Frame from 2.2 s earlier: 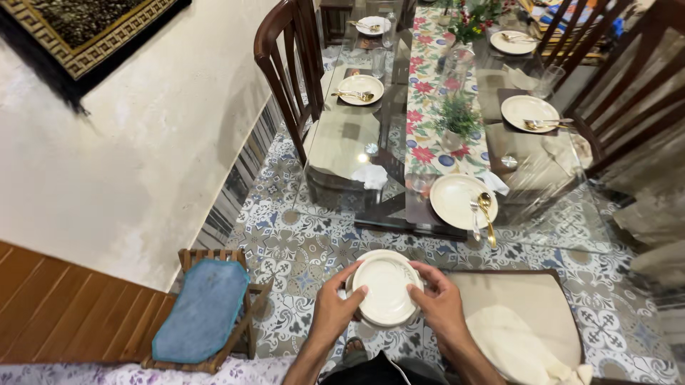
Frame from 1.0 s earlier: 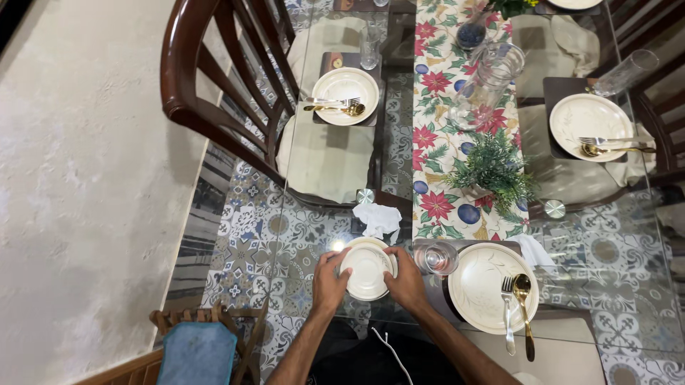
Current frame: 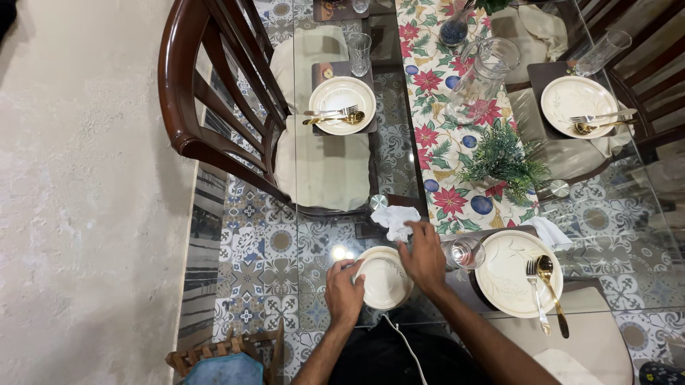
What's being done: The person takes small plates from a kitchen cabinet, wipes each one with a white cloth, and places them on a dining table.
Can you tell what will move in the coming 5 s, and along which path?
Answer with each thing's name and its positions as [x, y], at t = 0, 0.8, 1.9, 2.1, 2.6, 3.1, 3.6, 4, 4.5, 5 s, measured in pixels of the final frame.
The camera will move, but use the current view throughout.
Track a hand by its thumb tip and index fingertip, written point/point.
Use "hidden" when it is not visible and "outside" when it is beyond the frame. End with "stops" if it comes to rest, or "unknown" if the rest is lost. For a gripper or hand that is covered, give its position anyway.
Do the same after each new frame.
small cream plate: [382, 279] [380, 251] [373, 211] [368, 209] [367, 197] [383, 192] [362, 209] [365, 215] [361, 210] [385, 218]
white cloth: [396, 220] [394, 220] [361, 205] [386, 211] [364, 204] [421, 204] [415, 210] [385, 181] [367, 228] [380, 188]
left hand: [363, 278]/[360, 260] [356, 244]/[359, 236] [334, 202]/[388, 192] [319, 193]/[387, 185] [321, 181]/[387, 177] [312, 194]/[360, 181] [305, 200]/[362, 175] [318, 203]/[369, 180] [303, 202]/[355, 171] [335, 204]/[390, 185]
right hand: [399, 245]/[407, 224] [391, 240]/[396, 236] [371, 258]/[362, 243] [396, 272]/[381, 244] [363, 267]/[355, 238] [403, 222]/[404, 222] [416, 220]/[416, 221] [373, 231]/[370, 206] [381, 269]/[362, 245] [395, 231]/[372, 215]

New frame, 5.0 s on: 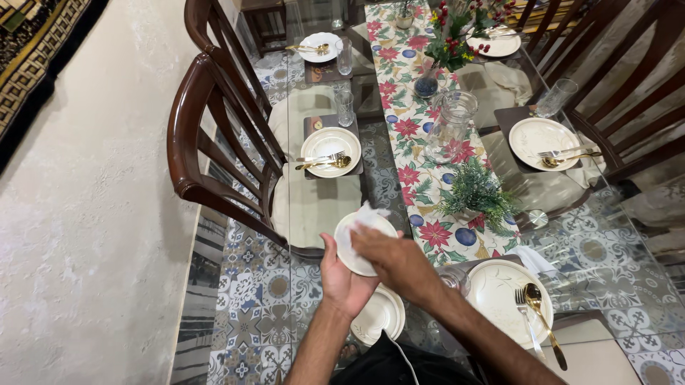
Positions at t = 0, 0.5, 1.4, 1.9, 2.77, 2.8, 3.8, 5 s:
small cream plate: [365, 243] [336, 260] [225, 312] [102, 326] [61, 143] [65, 134] outside outside
white cloth: [366, 220] [399, 245] [398, 237] [398, 237] hidden hidden hidden hidden
left hand: [319, 231]/[368, 213] [293, 258]/[324, 235] [199, 316]/[187, 291] [69, 344]/[87, 324] [20, 149]/[44, 143] [24, 139]/[47, 133] outside outside
right hand: [376, 255]/[353, 241] [407, 265]/[395, 253] [261, 283]/[252, 287] [150, 291]/[155, 288] [110, 133]/[122, 128] [112, 124]/[125, 120] outside outside

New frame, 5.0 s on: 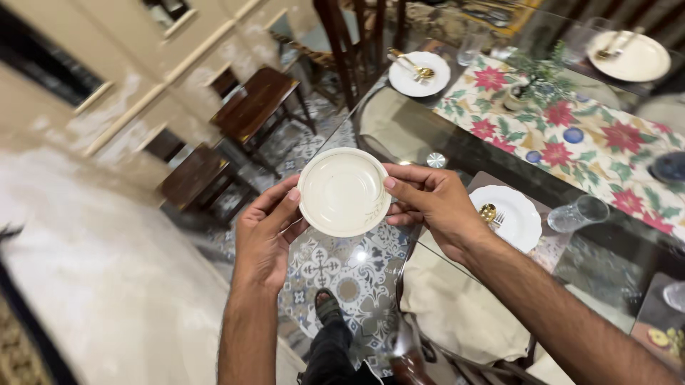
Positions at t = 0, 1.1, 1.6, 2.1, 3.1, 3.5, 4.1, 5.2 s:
small cream plate: [344, 192] [405, 43] [439, 24] [444, 31] [443, 33] [442, 35] [442, 35] hidden
left hand: [296, 192]/[298, 180] [382, 31]/[386, 27] [422, 14]/[426, 9] [430, 22]/[433, 19] [427, 29]/[428, 21] [413, 9]/[414, 10] [358, 10]/[377, 12] [591, 345]/[623, 365]
right hand: [389, 183]/[380, 171] [428, 44]/[433, 42] [448, 36]/[461, 25] [453, 42]/[463, 32] [442, 50]/[450, 42] [446, 28]/[452, 27] [431, 51]/[439, 49] outside

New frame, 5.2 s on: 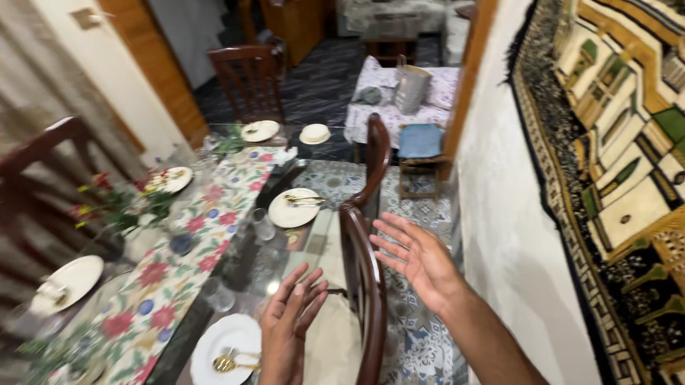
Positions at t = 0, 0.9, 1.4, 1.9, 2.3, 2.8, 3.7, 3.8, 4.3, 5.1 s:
small cream plate: [315, 132] [315, 132] [315, 132] [315, 132] [315, 132] [315, 132] [315, 132] [313, 131] [312, 140] [304, 120]
white cloth: [285, 156] [285, 156] [285, 156] [285, 156] [285, 156] [283, 153] [323, 123] [318, 130] [312, 126] [304, 104]
left hand: [298, 287]/[305, 269] [349, 130]/[351, 129] [364, 100]/[362, 103] [344, 106]/[338, 109] [307, 133]/[295, 135] [296, 143]/[282, 146] [321, 108]/[314, 114] [317, 117]/[313, 122] [314, 128]/[313, 131] [302, 111]/[300, 108]
right hand: [406, 220]/[385, 216] [414, 97]/[400, 106] [418, 66]/[406, 74] [381, 61]/[372, 70] [339, 72]/[334, 82] [312, 82]/[309, 92] [319, 121]/[320, 124] [318, 120]/[317, 123] [311, 115]/[309, 118] [305, 94]/[302, 94]

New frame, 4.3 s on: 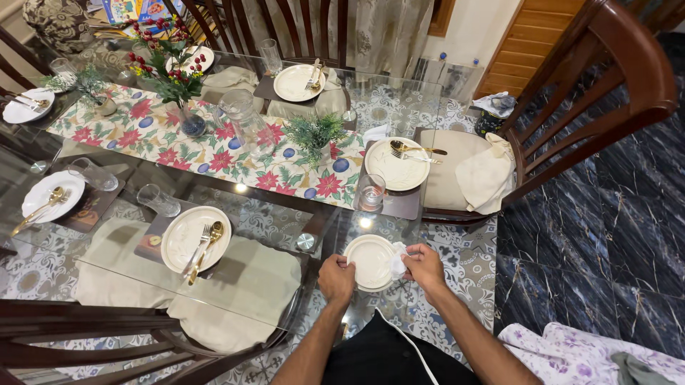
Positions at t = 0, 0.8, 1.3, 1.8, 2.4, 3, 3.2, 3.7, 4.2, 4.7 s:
small cream plate: [372, 261] [352, 243] [322, 235] [329, 233] [322, 241] [328, 247] [326, 248] [328, 250] [334, 249] [309, 252]
white cloth: [396, 260] [368, 242] [313, 257] [305, 252] [344, 247] [351, 236] [341, 271] [353, 239] [320, 226] [341, 273]
left hand: [353, 264]/[345, 262] [303, 238]/[332, 234] [277, 238]/[305, 222] [274, 230]/[320, 219] [267, 234]/[310, 220] [271, 238]/[316, 226] [269, 238]/[314, 227] [271, 239]/[318, 229] [278, 243]/[320, 230] [256, 246]/[299, 232]
right hand: [402, 257]/[405, 253] [365, 241]/[369, 234] [306, 277]/[295, 249] [302, 275]/[291, 242] [334, 275]/[326, 242] [349, 264]/[335, 241] [337, 287]/[321, 263] [356, 261]/[338, 244] [325, 257]/[301, 229] [332, 284]/[320, 265]

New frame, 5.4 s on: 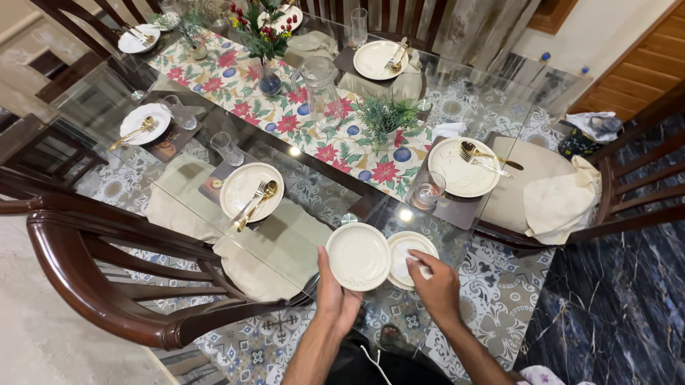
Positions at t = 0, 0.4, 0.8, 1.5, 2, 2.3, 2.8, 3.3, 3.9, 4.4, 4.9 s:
small cream plate: [358, 257] [367, 256] [318, 267] [94, 253] [40, 197] [66, 157] [123, 140] [148, 132] [148, 130] [147, 128] [95, 100]
left hand: [320, 249]/[353, 238] [323, 249]/[348, 243] [272, 273]/[280, 251] [40, 261]/[57, 236] [8, 193]/[22, 176] [50, 152]/[63, 138] [118, 137]/[126, 129] [144, 133]/[154, 118] [136, 134]/[149, 115] [135, 132]/[147, 113] [100, 102]/[122, 93]
right hand: [409, 262]/[413, 250] [404, 246]/[395, 243] [357, 238]/[352, 236] [147, 231]/[155, 230] [85, 195]/[106, 186] [106, 160]/[124, 160] [147, 151]/[159, 154] [170, 147]/[178, 150] [168, 147]/[175, 151] [166, 144]/[174, 149] [127, 100]/[146, 116]

